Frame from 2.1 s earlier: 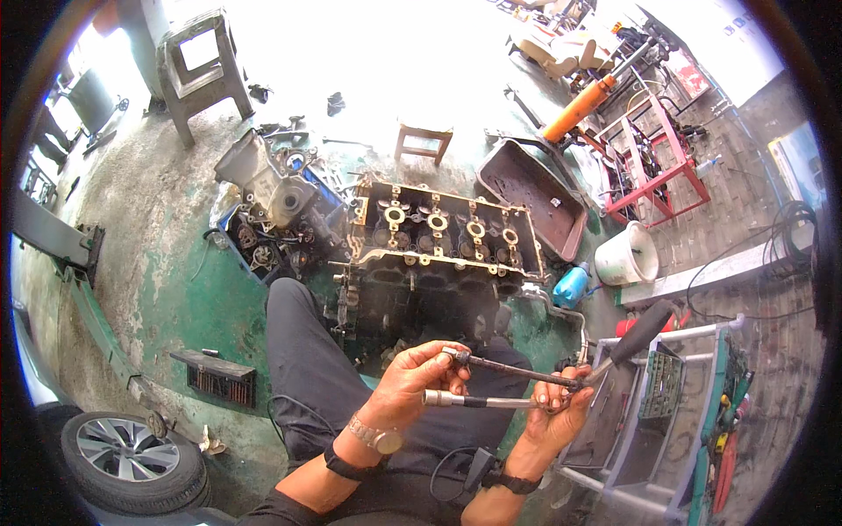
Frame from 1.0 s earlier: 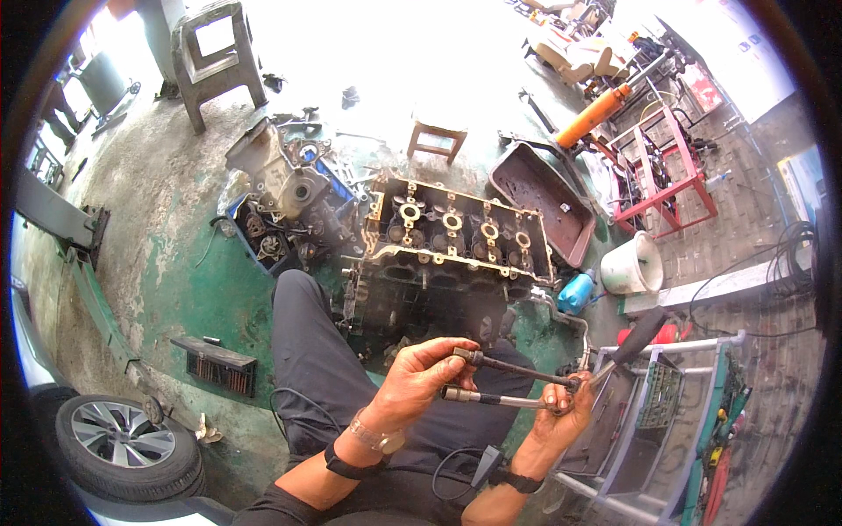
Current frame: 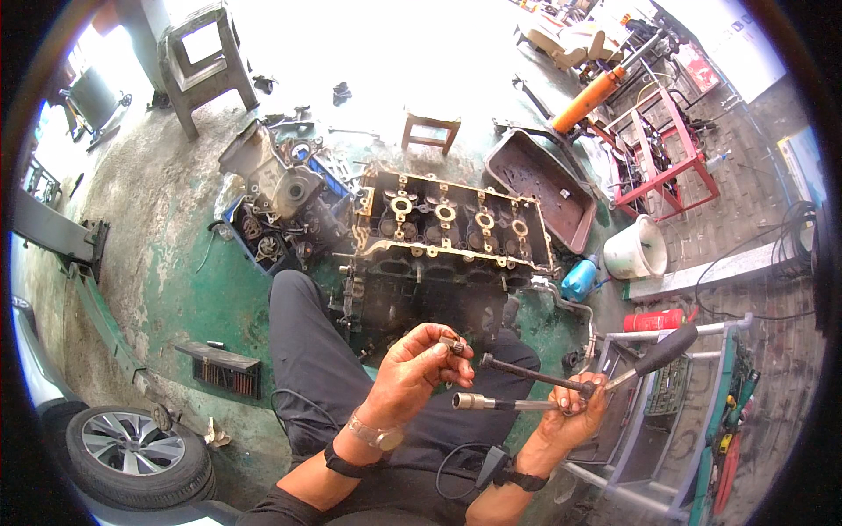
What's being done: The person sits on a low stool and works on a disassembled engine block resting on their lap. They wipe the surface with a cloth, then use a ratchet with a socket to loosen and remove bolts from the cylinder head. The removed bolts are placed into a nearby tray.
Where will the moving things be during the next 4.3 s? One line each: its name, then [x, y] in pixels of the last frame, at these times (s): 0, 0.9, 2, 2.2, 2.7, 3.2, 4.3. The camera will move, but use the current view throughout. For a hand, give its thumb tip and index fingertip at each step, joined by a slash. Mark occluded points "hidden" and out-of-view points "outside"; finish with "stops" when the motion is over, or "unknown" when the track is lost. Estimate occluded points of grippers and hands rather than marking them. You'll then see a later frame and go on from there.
ratchet wrench with black grip, extension and socket: [616, 381] [605, 370] [564, 317] [561, 320] [563, 307] [556, 280] [530, 295]
long dark cylinder head bolt: [533, 375] [515, 373] [468, 302] [393, 250] [258, 224] [292, 229] hidden
small metal driver bit: [455, 346] hidden hidden hidden hidden hidden [280, 233]
left hand: [445, 347]/[457, 338] [465, 357]/[467, 374] [407, 334]/[423, 339] [347, 291]/[359, 294] [240, 252]/[246, 254] [278, 245]/[281, 252] [280, 231]/[283, 224]
right hand: [604, 390]/[599, 384] [585, 384]/[588, 369] [564, 343]/[551, 320] [563, 336]/[552, 322] [563, 321]/[553, 318] [556, 298]/[540, 293] [535, 304]/[520, 298]

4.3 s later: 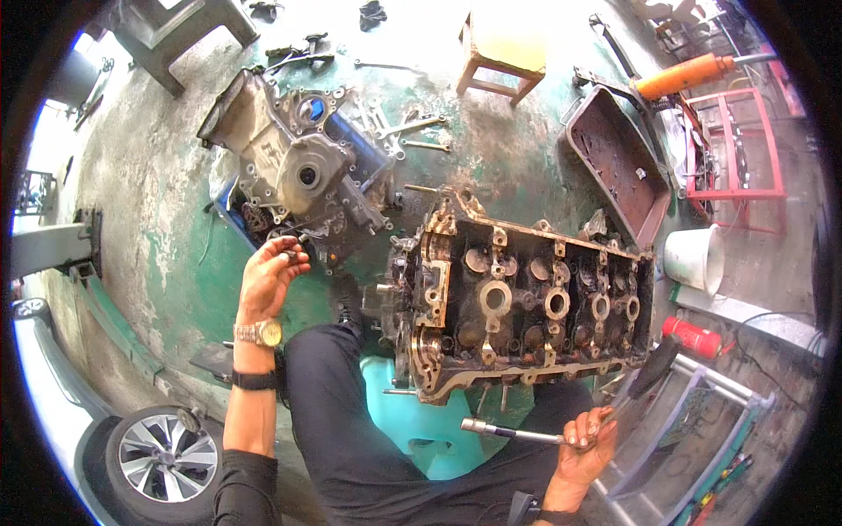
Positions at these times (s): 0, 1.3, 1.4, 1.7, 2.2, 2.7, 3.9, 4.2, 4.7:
ratchet wrench with black grip, extension and socket: [617, 409] [644, 460] [644, 461] [643, 463] [636, 463] [640, 457] [637, 446] [603, 450] [588, 458]
small metal driver bit: [289, 256] [469, 451] [468, 452] [475, 469] [467, 470] [465, 462] [465, 464] [459, 449] [448, 429]
left hand: [288, 253]/[293, 240] [458, 456]/[466, 432] [460, 456]/[467, 433] [470, 478]/[473, 457] [467, 477]/[477, 466] [460, 468]/[465, 451] [463, 462]/[462, 459] [459, 445]/[458, 448] [433, 413]/[444, 411]
right hand: [618, 423]/[607, 410] [639, 473]/[637, 453] [639, 474]/[638, 455] [635, 479]/[634, 462] [632, 477]/[626, 458] [636, 474]/[631, 458] [633, 459]/[630, 442] [617, 445]/[606, 414] [542, 495]/[588, 442]

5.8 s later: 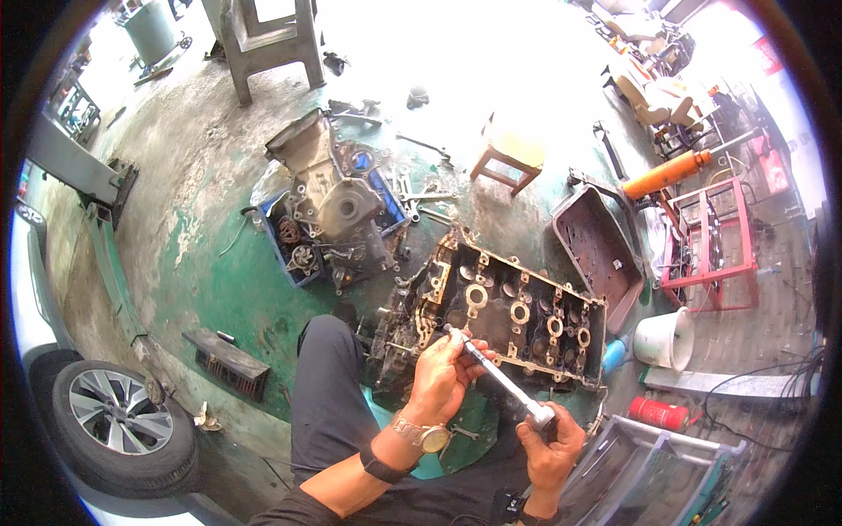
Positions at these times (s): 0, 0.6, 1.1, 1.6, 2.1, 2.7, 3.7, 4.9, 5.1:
ratchet wrench with black grip, extension and socket: [543, 418] [546, 378] [532, 343] [490, 280] [486, 298] [513, 290] [495, 276] [519, 253] [516, 254]
left hand: [457, 335]/[470, 335] [464, 333]/[478, 337] [430, 347]/[441, 345] [416, 306]/[423, 291] [482, 306]/[508, 292] [500, 305]/[505, 309] [475, 299]/[481, 301] stops
right hand: [516, 426]/[536, 410] [523, 395]/[535, 370] [520, 372]/[535, 350] [490, 308]/[491, 276] [486, 351]/[510, 281] [559, 325]/[561, 298] [566, 358]/[559, 317] [569, 280]/[558, 255] [574, 286]/[563, 260]

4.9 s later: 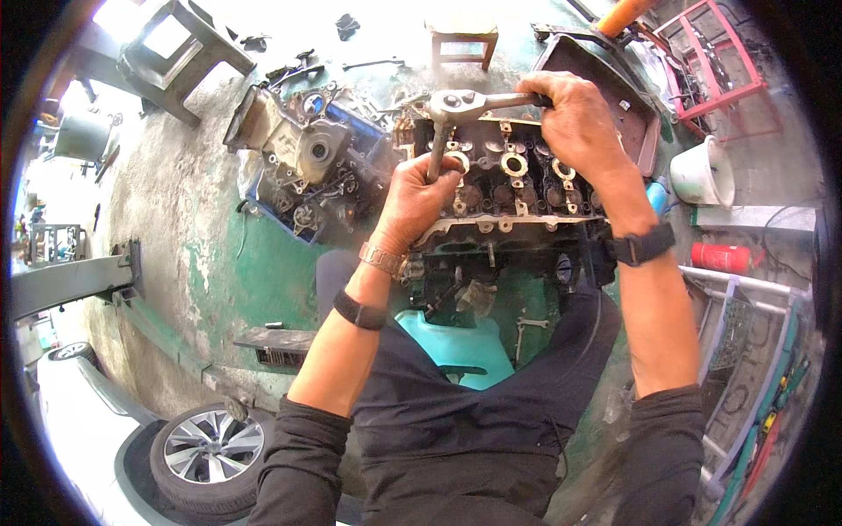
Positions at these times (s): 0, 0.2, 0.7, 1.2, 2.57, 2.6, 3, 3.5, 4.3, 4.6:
ratchet wrench with black grip, extension and socket: [480, 103] [475, 104] [453, 181] [484, 123] [461, 130] [461, 129] [448, 135] [462, 142] [402, 175] [417, 157]
left hand: [458, 174]/[462, 173] [457, 172]/[462, 171] [458, 175]/[459, 167] [459, 169]/[464, 170] [450, 173]/[451, 165] [448, 175]/[448, 165] [425, 204]/[421, 183] [430, 200]/[416, 191] [412, 196]/[401, 194] [407, 198]/[402, 195]
right hand: [550, 109]/[525, 87] [556, 112]/[530, 89] [493, 322]/[485, 221] [542, 162]/[537, 140] [534, 196]/[527, 152] [533, 201]/[526, 156] [490, 273]/[478, 176] [537, 215]/[516, 155] [475, 296]/[486, 217] [526, 196]/[542, 167]

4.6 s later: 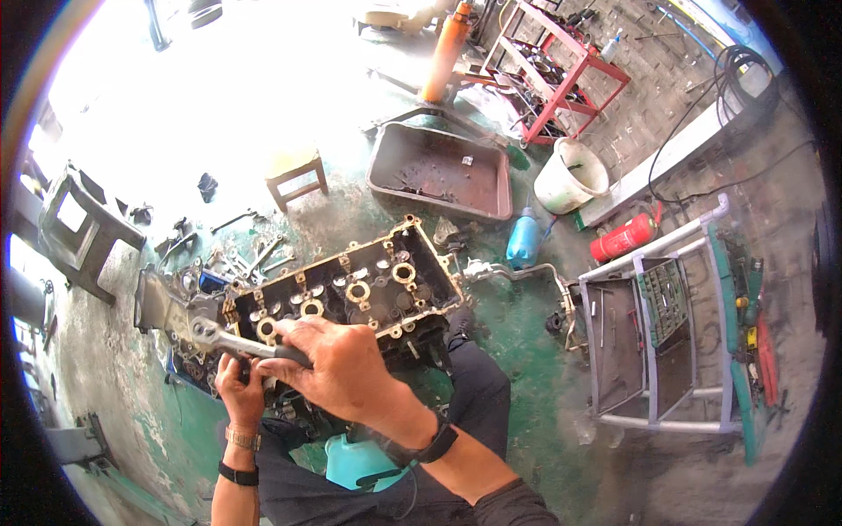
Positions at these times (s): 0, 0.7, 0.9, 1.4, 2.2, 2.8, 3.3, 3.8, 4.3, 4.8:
ratchet wrench with black grip, extension and socket: [229, 341] [206, 350] [207, 349] [189, 362] [196, 331] [205, 324] [251, 344] [250, 355] [292, 273] [259, 338]
left hand: [256, 360]/[251, 359] [249, 372]/[244, 370] [243, 380]/[239, 376] [221, 404]/[217, 399] [242, 388]/[236, 379] [250, 376]/[244, 371] [264, 365]/[255, 362] [271, 359]/[262, 357] [282, 343]/[274, 346] [283, 343]/[275, 343]
right hand: [271, 363]/[286, 330] [285, 341]/[281, 321] [298, 325]/[294, 304] [297, 306]/[294, 286] [260, 246]/[265, 234] [258, 225]/[262, 234] [315, 398]/[327, 372] [300, 442]/[292, 401] [328, 273]/[337, 249] [269, 446]/[273, 388]

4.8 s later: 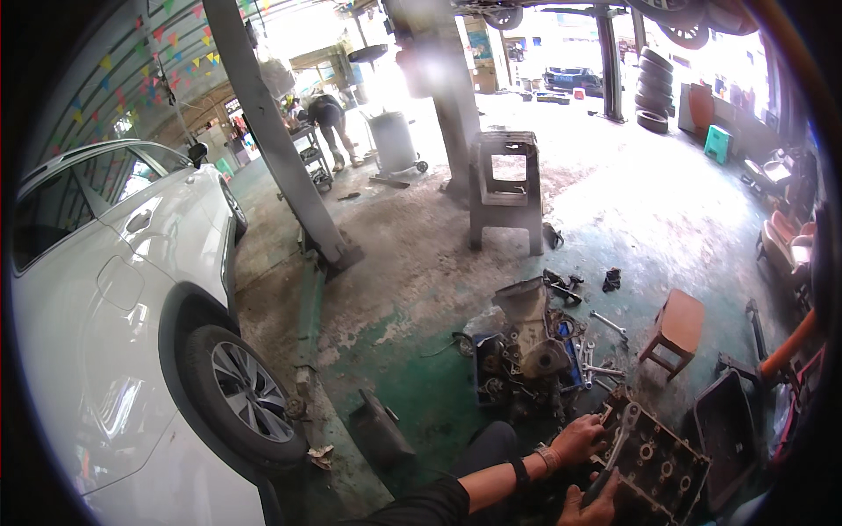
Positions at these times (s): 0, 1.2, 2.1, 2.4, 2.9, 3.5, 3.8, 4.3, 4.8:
ratchet wrench with black grip, extension and socket: [624, 431] [631, 437] [643, 446] [628, 439] [662, 423] [669, 413] [669, 414] [651, 442] [619, 421]
right hand: [579, 484]/[619, 465] [593, 497]/[631, 465] [612, 506]/[651, 476] [592, 503]/[630, 468] [673, 456]/[686, 437] [680, 424]/[702, 402] [679, 430]/[701, 412] [620, 507]/[649, 486] [550, 476]/[591, 452]

